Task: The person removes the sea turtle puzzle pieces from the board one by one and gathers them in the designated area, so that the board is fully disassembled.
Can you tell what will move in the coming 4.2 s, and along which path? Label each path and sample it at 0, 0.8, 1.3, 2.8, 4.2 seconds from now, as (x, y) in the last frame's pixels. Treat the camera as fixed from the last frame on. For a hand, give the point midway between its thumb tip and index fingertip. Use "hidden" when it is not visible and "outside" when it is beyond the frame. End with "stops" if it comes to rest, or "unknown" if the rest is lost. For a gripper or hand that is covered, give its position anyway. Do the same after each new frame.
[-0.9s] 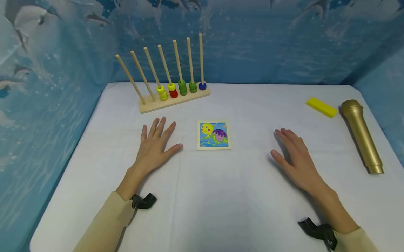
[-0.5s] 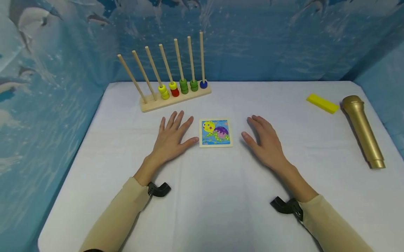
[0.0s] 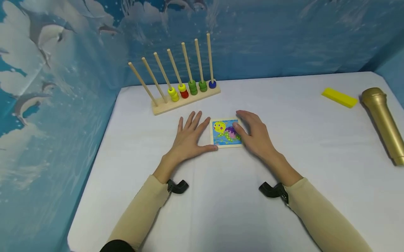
right hand: (240, 119) (226, 123) (225, 124) (228, 123) (221, 122)

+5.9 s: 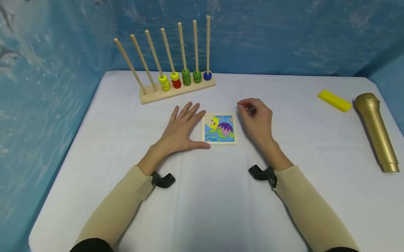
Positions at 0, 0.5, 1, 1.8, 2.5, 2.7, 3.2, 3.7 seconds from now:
right hand: (246, 105) (230, 118) (227, 119) (227, 120) (226, 121) (227, 121) stops

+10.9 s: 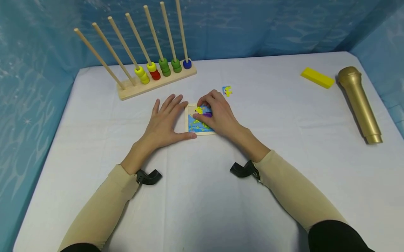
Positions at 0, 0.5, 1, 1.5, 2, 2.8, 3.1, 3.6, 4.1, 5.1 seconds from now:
blue and yellow edge puzzle piece: (201, 110) (201, 109) (203, 106) (237, 89) (241, 88) stops
right hand: (202, 111) (203, 109) (208, 103) (244, 82) (249, 84) (250, 86) (241, 88) (225, 105) (218, 110) (216, 110)

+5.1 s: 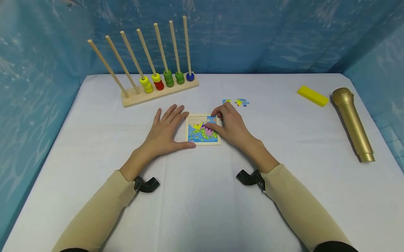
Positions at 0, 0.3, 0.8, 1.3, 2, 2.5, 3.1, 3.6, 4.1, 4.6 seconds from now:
blue corner puzzle piece with purple tab: (211, 120) (212, 120) (212, 119) (238, 103) (258, 103) stops
right hand: (216, 121) (216, 120) (217, 119) (249, 97) (271, 94) (247, 107) (219, 125) (215, 129) stops

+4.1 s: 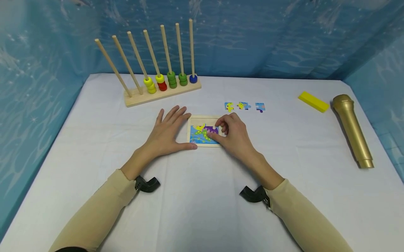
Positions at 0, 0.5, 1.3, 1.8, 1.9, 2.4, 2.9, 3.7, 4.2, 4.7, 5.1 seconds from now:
purple and pink turtle shell puzzle piece: (213, 130) (214, 129) (224, 123) (263, 119) stops
right hand: (219, 131) (219, 131) (233, 121) (271, 115) (273, 115) (273, 111) (228, 116) (212, 132) (212, 131) (212, 129) (213, 126)

